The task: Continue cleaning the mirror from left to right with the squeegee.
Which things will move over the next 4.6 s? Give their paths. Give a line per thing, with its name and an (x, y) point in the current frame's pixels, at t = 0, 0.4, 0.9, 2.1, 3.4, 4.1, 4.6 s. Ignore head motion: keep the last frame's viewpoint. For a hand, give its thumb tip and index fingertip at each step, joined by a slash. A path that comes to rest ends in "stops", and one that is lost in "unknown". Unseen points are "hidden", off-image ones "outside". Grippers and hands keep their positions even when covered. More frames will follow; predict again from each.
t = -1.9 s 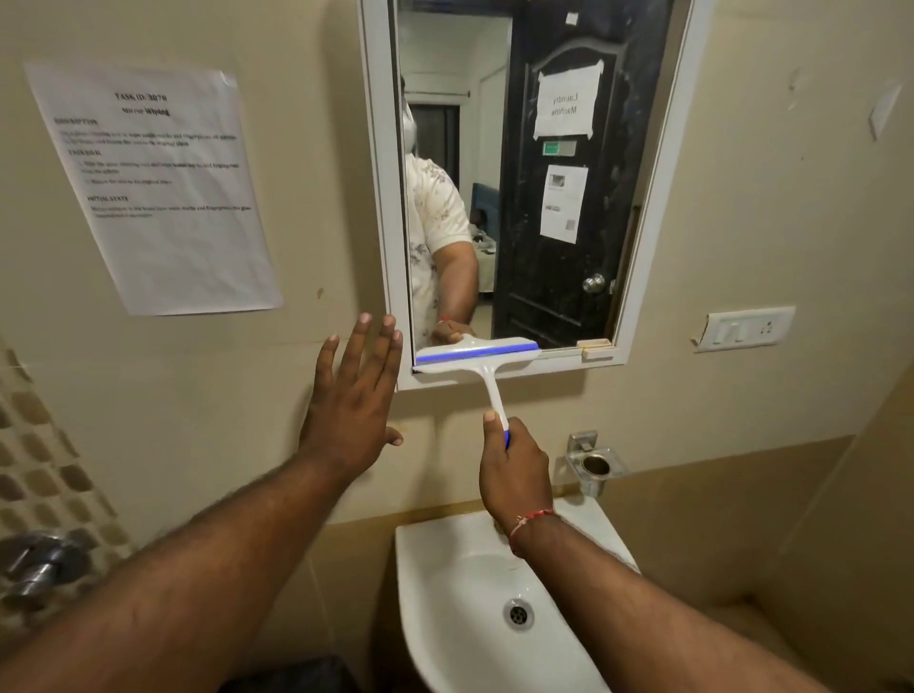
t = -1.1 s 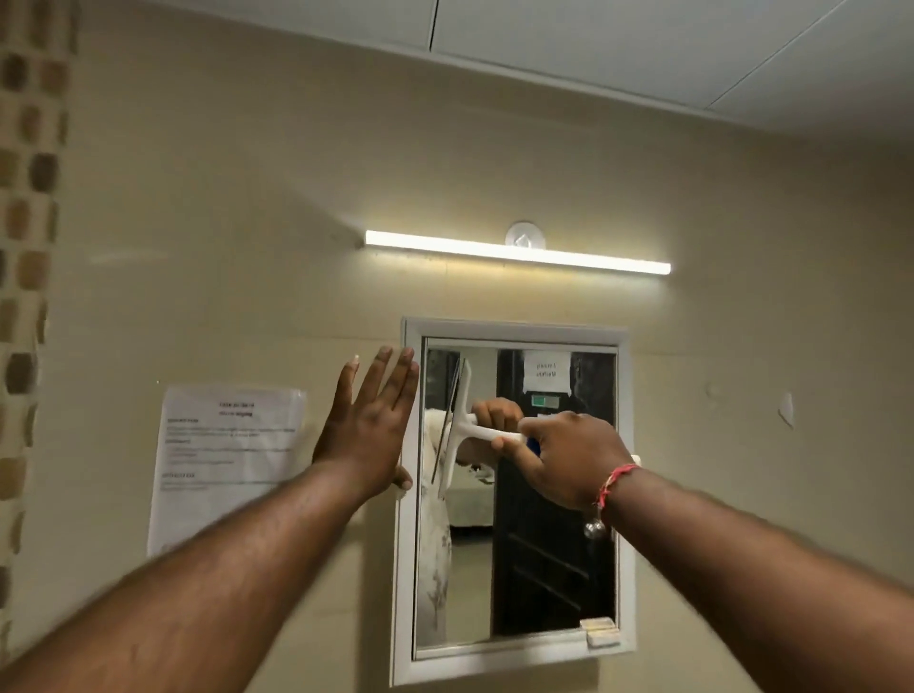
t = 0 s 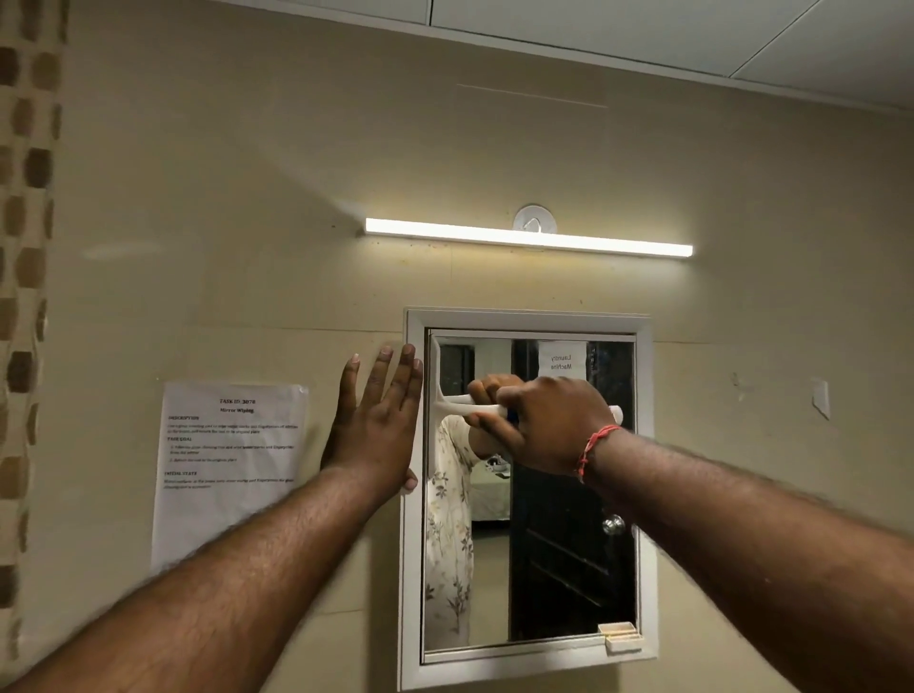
white and blue squeegee: (451, 407) (457, 409) (473, 412) (628, 411) (455, 496) (602, 501) (633, 507)
left hand: (416, 469)/(407, 354) (415, 471)/(412, 359) (422, 477)/(415, 361) (422, 486)/(411, 361) (424, 523)/(411, 407) (416, 564)/(409, 432) (420, 584)/(409, 446)
right hand: (471, 407)/(502, 413) (481, 412)/(512, 418) (503, 414)/(525, 416) (666, 416)/(710, 436) (483, 508)/(510, 505) (641, 514)/(675, 526) (671, 523)/(710, 537)

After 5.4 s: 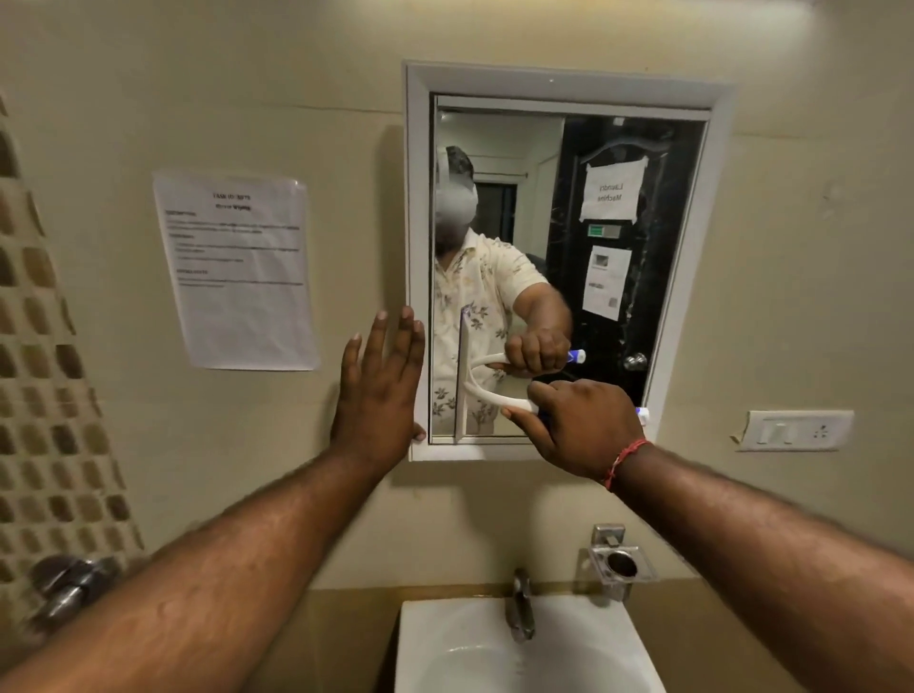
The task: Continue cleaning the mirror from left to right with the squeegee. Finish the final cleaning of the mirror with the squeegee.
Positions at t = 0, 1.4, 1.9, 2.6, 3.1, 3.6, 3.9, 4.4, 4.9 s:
white and blue squeegee: (477, 391) (487, 390) (594, 389) (637, 381) (619, 345) (676, 202) (681, 121) (661, 125) (651, 151)
left hand: (426, 438)/(410, 318) (425, 436)/(414, 322) (417, 446)/(412, 332) (419, 453)/(414, 337) (417, 454)/(412, 340) (425, 363)/(405, 260) (438, 262)/(414, 94) (429, 269)/(409, 113) (427, 303)/(409, 150)
right hand: (513, 405)/(552, 418) (522, 401)/(559, 414) (637, 406)/(674, 417) (681, 401)/(725, 419) (663, 368)/(695, 386) (703, 243)/(687, 289) (692, 152)/(659, 198) (672, 141)/(645, 195) (664, 175)/(637, 216)

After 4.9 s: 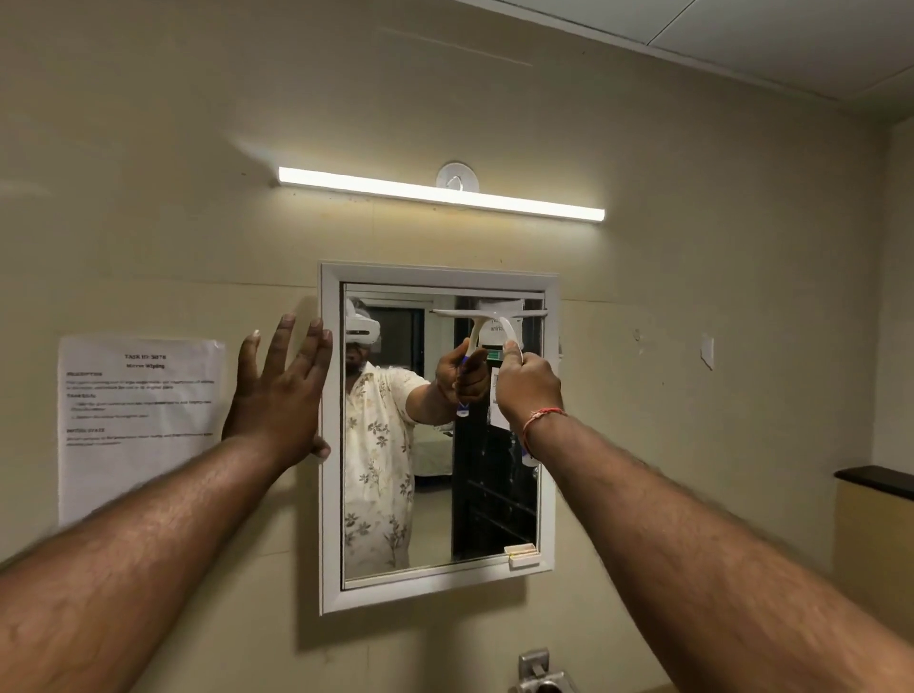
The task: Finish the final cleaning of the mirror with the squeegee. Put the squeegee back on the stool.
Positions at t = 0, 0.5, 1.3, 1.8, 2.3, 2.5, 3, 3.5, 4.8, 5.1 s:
white and blue squeegee: (504, 323) (501, 385) (492, 308) (494, 315) (500, 414) (499, 444) (499, 488) (498, 572) outside outside
left hand: (337, 446)/(321, 325) (320, 572)/(319, 440) (339, 431)/(323, 312) (338, 434)/(325, 320) (324, 521)/(317, 391) (324, 577)/(323, 440) (339, 630)/(330, 495) (344, 666)/(330, 529) outside outside
right hand: (514, 340)/(503, 366) (508, 407)/(496, 431) (501, 322)/(489, 348) (503, 330)/(489, 357) (507, 437)/(490, 465) (505, 467)/(490, 499) (505, 520)/(492, 551) (509, 608)/(501, 637) outside outside

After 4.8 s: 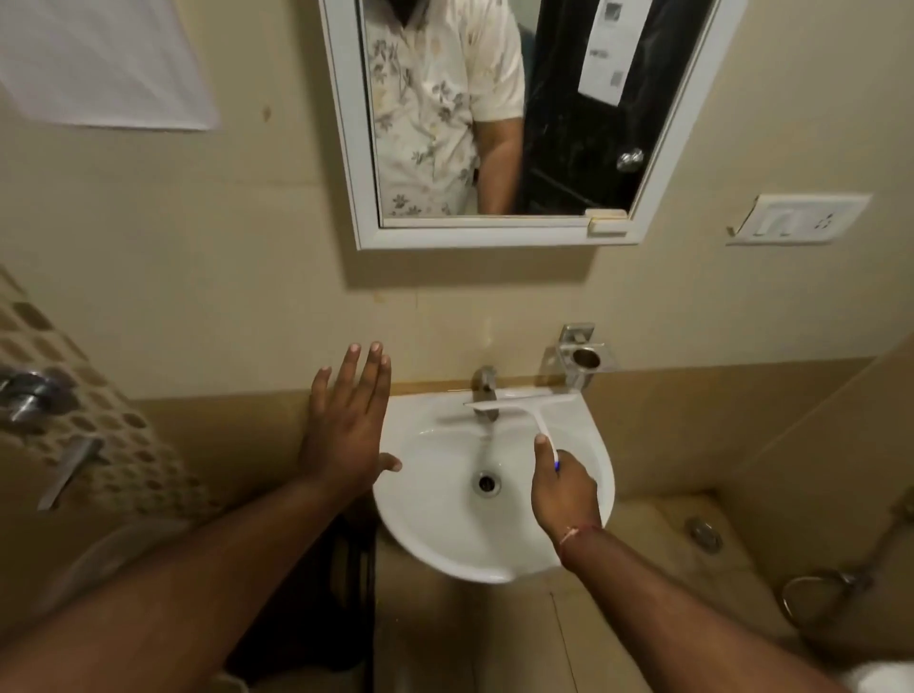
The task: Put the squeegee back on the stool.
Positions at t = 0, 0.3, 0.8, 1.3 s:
white and blue squeegee: (536, 412) (477, 425) (276, 487) (272, 530)
left hand: (405, 474)/(377, 356) (377, 513)/(350, 402) (260, 603)/(195, 517) (258, 643)/(194, 588)
right hand: (548, 434)/(540, 482) (489, 445)/(485, 486) (286, 511)/(299, 534) (272, 550)/(287, 553)

